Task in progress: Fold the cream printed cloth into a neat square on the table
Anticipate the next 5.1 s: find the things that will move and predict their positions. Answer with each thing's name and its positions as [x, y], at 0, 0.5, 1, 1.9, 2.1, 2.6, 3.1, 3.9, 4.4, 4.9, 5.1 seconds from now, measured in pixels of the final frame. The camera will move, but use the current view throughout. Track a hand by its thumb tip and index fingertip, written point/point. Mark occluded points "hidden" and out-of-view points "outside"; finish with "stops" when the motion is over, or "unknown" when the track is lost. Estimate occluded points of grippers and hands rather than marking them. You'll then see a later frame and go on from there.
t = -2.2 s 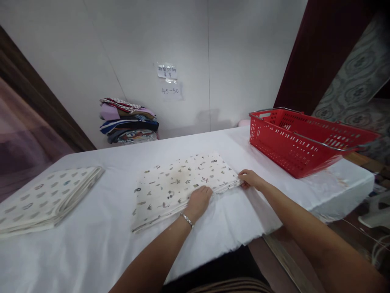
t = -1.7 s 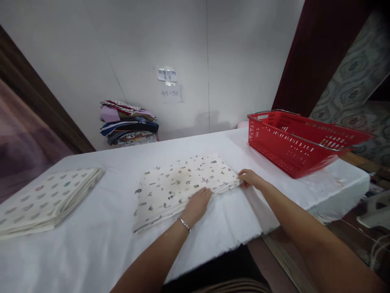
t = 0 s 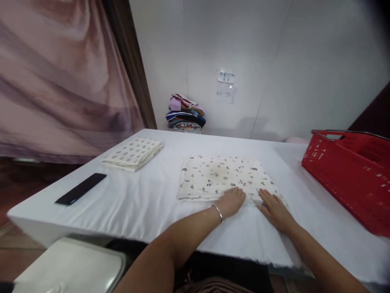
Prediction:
left hand: [240, 200]/[244, 198] [200, 197]/[207, 193] [194, 197]/[201, 191] [177, 204]/[180, 196] [178, 206]/[180, 195] [178, 204]/[179, 189] [176, 205]/[177, 191] [175, 204]/[177, 190] [178, 183]/[180, 180] [183, 174]/[184, 178] [181, 175]/[183, 176]
right hand: [259, 207]/[257, 192] [260, 206]/[258, 192] [252, 205]/[250, 192] [212, 206]/[207, 195] [205, 206]/[201, 195] [185, 200]/[182, 197] [186, 199]/[183, 200] [185, 202]/[183, 202] [204, 190]/[199, 189] [269, 180]/[269, 178] [266, 181]/[268, 180]

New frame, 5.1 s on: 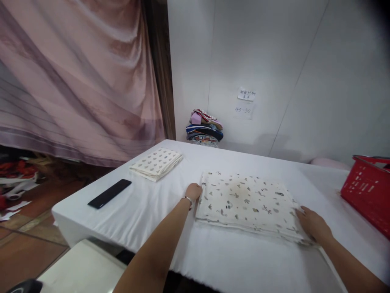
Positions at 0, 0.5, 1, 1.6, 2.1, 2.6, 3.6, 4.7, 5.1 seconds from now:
cream printed cloth: [247, 203] [243, 200] [241, 203] [238, 206] [236, 203] [241, 200] [246, 197] [246, 197] [246, 204]
left hand: [201, 190]/[202, 191] [201, 184]/[201, 185] [201, 181]/[202, 184] [207, 168]/[205, 174] [210, 168]/[204, 169] [206, 185]/[203, 176] [213, 216]/[222, 213] [210, 210]/[219, 208] [205, 219]/[216, 216]
right hand: [297, 210]/[300, 210] [295, 205]/[298, 207] [284, 191]/[286, 195] [275, 181]/[279, 184] [275, 178]/[278, 179] [290, 201]/[295, 194] [310, 240]/[295, 229] [307, 231]/[300, 230] [317, 248]/[306, 246]

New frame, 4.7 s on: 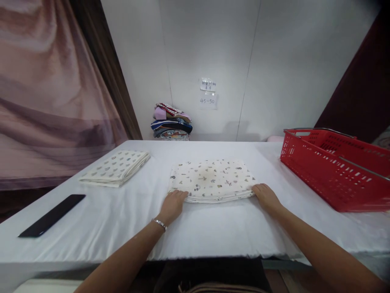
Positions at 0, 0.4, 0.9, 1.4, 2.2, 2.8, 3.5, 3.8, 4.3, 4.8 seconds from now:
cream printed cloth: [211, 179] [212, 185] stops
left hand: [179, 200]/[188, 195] [175, 208]/[186, 203] [172, 214]/[184, 204] [196, 209]/[204, 207] [212, 212]/[214, 213] [209, 211]/[212, 212] [211, 209]/[214, 210] [210, 212]/[215, 210] [210, 213]/[214, 213] [217, 208]/[221, 203]
right hand: [256, 192]/[253, 193] [262, 202]/[256, 203] [253, 205]/[243, 200] [232, 207]/[225, 203] [232, 206]/[225, 203] [233, 209]/[228, 209] [230, 211]/[226, 210] [225, 211]/[222, 209] [227, 212]/[225, 214] [227, 213]/[225, 215]

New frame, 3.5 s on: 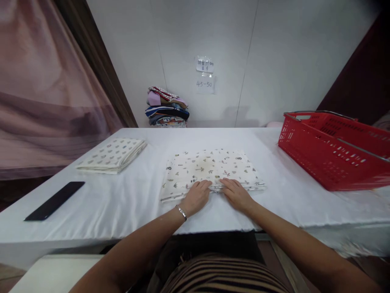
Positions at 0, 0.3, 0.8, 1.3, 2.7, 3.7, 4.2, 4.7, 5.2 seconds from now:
left hand: [207, 192]/[211, 192] [207, 194]/[211, 192] [207, 195]/[211, 195] [214, 191]/[217, 186] [217, 193]/[219, 192] [232, 193]/[234, 193] [232, 193]/[234, 193] [238, 193]/[240, 193] [247, 193]/[248, 193]
right hand: [226, 193]/[222, 192] [222, 193]/[218, 191] [223, 193]/[221, 195] [223, 194]/[221, 196] [232, 190]/[231, 192] [244, 192]/[240, 193] [253, 190]/[249, 190] [257, 192]/[252, 192] [261, 192]/[256, 190]

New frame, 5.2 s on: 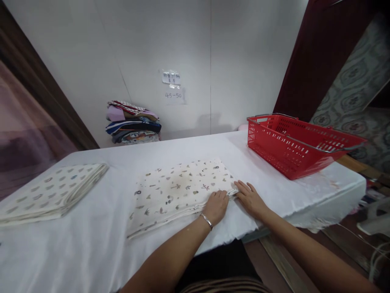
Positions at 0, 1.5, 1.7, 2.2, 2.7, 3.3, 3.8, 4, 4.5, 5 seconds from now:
cream printed cloth: [180, 191] [181, 193] [181, 191] [182, 191] [186, 189] [189, 190] [188, 190] [188, 191] [188, 193] [187, 194]
left hand: [226, 201]/[227, 201] [236, 199]/[238, 196] [237, 198]/[237, 197] [238, 200]/[240, 198] [233, 205]/[235, 202] [146, 237]/[152, 225] [132, 241]/[137, 232] [130, 243]/[128, 234] [130, 244]/[133, 243] [122, 252]/[127, 250]
right hand: [239, 197]/[234, 196] [245, 196]/[239, 193] [244, 196]/[238, 191] [251, 195]/[243, 191] [247, 201]/[239, 195] [238, 204]/[233, 196] [208, 206]/[206, 196] [209, 206]/[207, 196] [179, 226]/[173, 216] [179, 230]/[171, 220]

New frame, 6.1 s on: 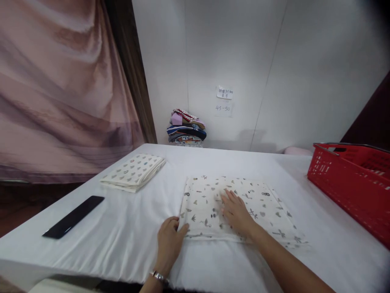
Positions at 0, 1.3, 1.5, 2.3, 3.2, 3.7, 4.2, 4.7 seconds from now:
left hand: [186, 224]/[180, 232] [177, 219]/[184, 218] [179, 218]/[184, 217] [182, 215]/[186, 219] [182, 230]/[183, 217] [181, 231]/[179, 217] [181, 223]/[179, 218] [182, 224]/[180, 217]
right hand: [223, 210]/[221, 198] [190, 192]/[191, 182] [191, 191]/[191, 181] [185, 214]/[182, 217] [185, 235]/[184, 227] [189, 234]/[182, 231] [186, 238]/[182, 236] [240, 225]/[235, 228]

